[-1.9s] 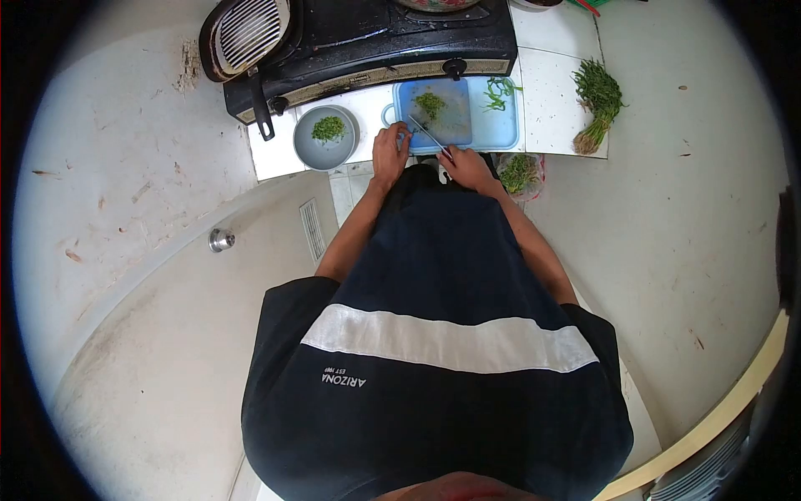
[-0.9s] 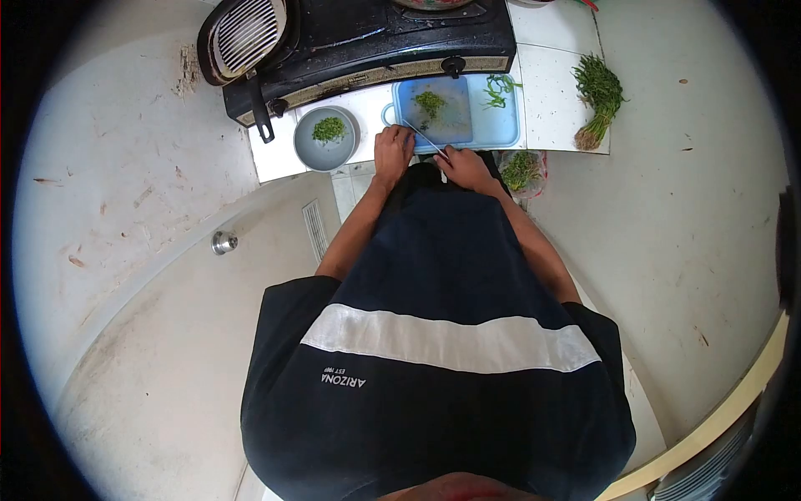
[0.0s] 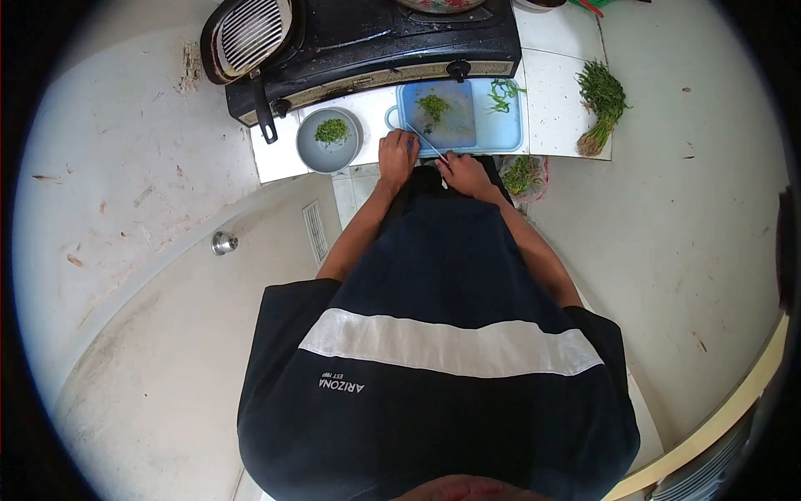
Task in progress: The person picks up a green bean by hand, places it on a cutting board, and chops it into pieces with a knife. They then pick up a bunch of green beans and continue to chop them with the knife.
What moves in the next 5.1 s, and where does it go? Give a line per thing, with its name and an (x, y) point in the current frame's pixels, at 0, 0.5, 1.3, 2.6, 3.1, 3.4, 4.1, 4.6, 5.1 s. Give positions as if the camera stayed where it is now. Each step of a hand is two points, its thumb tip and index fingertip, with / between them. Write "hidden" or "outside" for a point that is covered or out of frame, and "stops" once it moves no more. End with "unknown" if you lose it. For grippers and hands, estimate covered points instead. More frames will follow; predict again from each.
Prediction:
kitchen knife with dark red handle: (437, 152) (440, 151) (437, 152) (448, 139) (453, 136) (461, 135) (453, 124) (464, 126) (499, 144)
left hand: (417, 141)/(414, 137) (416, 140)/(414, 137) (413, 144)/(414, 139) (418, 135)/(418, 124) (425, 140)/(433, 117) (421, 132)/(423, 106) (405, 128)/(404, 110) (424, 132)/(426, 106) (464, 116)/(466, 105)
right hand: (437, 162)/(449, 164) (441, 161)/(453, 161) (437, 159)/(449, 157) (451, 149)/(464, 147) (459, 148)/(471, 148) (467, 151)/(477, 150) (463, 132)/(470, 124) (468, 136)/(478, 127) (500, 161)/(510, 161)

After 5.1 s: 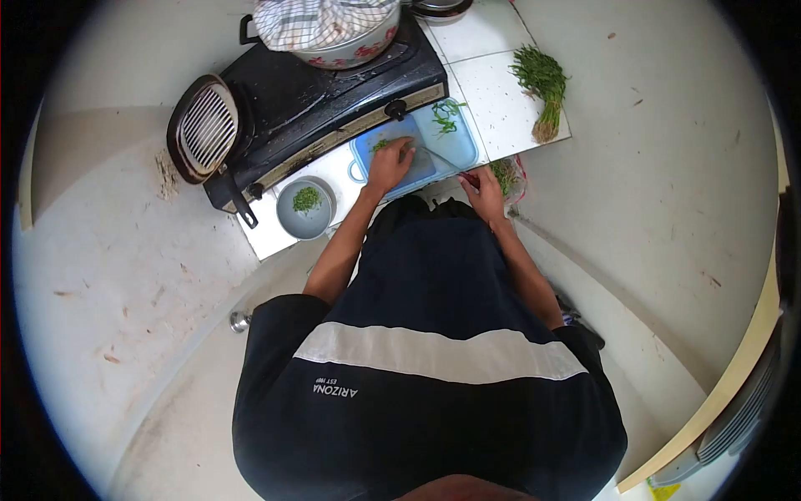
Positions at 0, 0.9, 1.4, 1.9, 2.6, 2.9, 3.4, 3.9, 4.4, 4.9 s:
kitchen knife with dark red handle: (452, 165) (504, 157) (504, 157) (499, 140) (441, 134) stops
small bunch of green beans: (446, 125) (444, 125) (423, 132) (414, 143) (411, 163) (410, 166) (407, 165) (394, 159) (411, 157) (413, 158)
left hand: (413, 151)/(411, 139) (436, 132)/(441, 124) (425, 129)/(427, 127) (410, 134)/(413, 131) (400, 158)/(402, 154) (400, 161)/(402, 157) (396, 162)/(398, 157) (389, 156)/(388, 152) (403, 154)/(394, 141) (407, 158)/(398, 138)
right hand: (460, 180)/(470, 176) (485, 184)/(493, 186) (480, 177)/(487, 179) (474, 162)/(480, 161) (432, 151)/(439, 149) (421, 145)/(428, 146) (424, 146)/(428, 144) (435, 141)/(438, 137) (413, 152)/(413, 142) (412, 155)/(405, 149)

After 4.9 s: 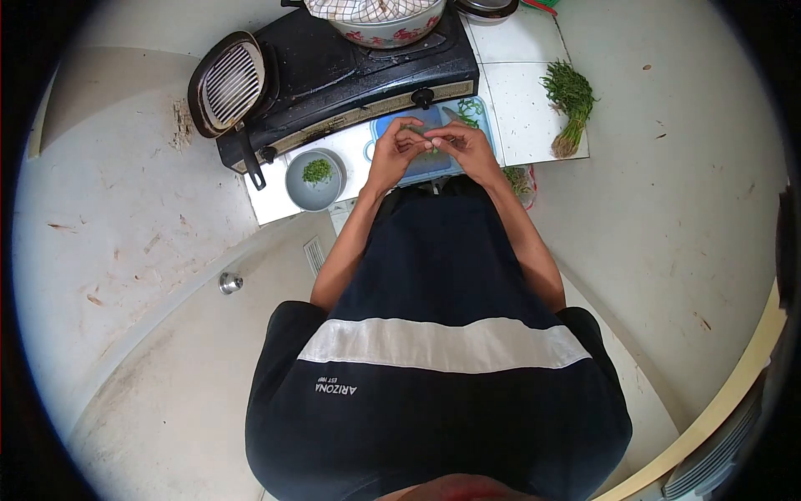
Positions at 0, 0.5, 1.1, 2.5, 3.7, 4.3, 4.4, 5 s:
small bunch of green beans: (433, 148) (433, 149) (429, 149) (436, 157) (426, 171) (434, 163) (434, 162) (437, 154)
left hand: (428, 146)/(422, 124) (429, 146)/(423, 126) (428, 146)/(424, 129) (433, 154)/(428, 136) (422, 173)/(413, 154) (429, 171)/(426, 156) (425, 170)/(423, 157) (436, 160)/(436, 155)
right hand: (433, 144)/(427, 136) (433, 143)/(429, 138) (431, 140)/(430, 137) (439, 151)/(435, 145) (432, 169)/(424, 161) (442, 155)/(440, 151) stops

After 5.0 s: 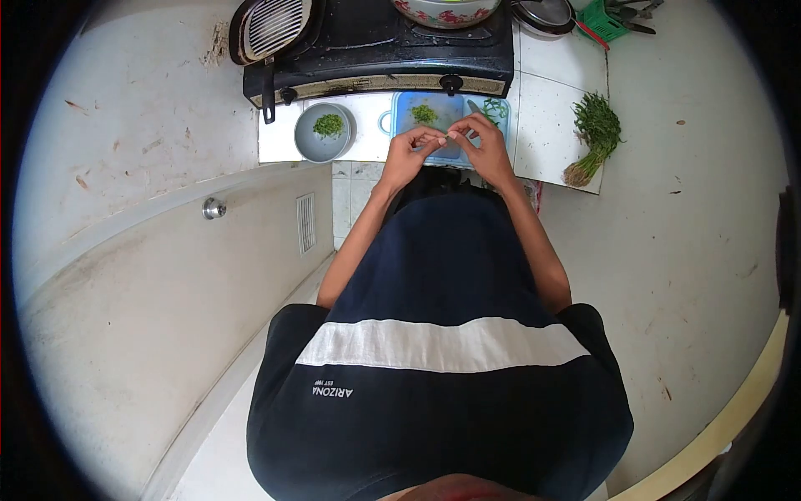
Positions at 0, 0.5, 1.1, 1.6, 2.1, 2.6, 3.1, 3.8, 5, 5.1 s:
kitchen knife with dark red handle: (479, 114) (488, 135) (492, 136) (443, 143) (434, 149) (433, 152) (431, 147) (437, 150) stops
small bunch of green beans: (447, 137) (432, 137) (416, 142) stops
left hand: (443, 142)/(445, 138) (429, 141)/(429, 138) (418, 141)/(418, 140) (412, 139)/(412, 135) (412, 143)/(415, 138) stops
right hand: (453, 134)/(453, 130) (484, 144)/(493, 134) (495, 156)/(503, 142) (450, 162)/(453, 151) (442, 169)/(445, 159) (440, 168)/(450, 167) (438, 162)/(450, 160) (443, 165)/(454, 165) (434, 164)/(446, 163) (435, 164)/(447, 164)

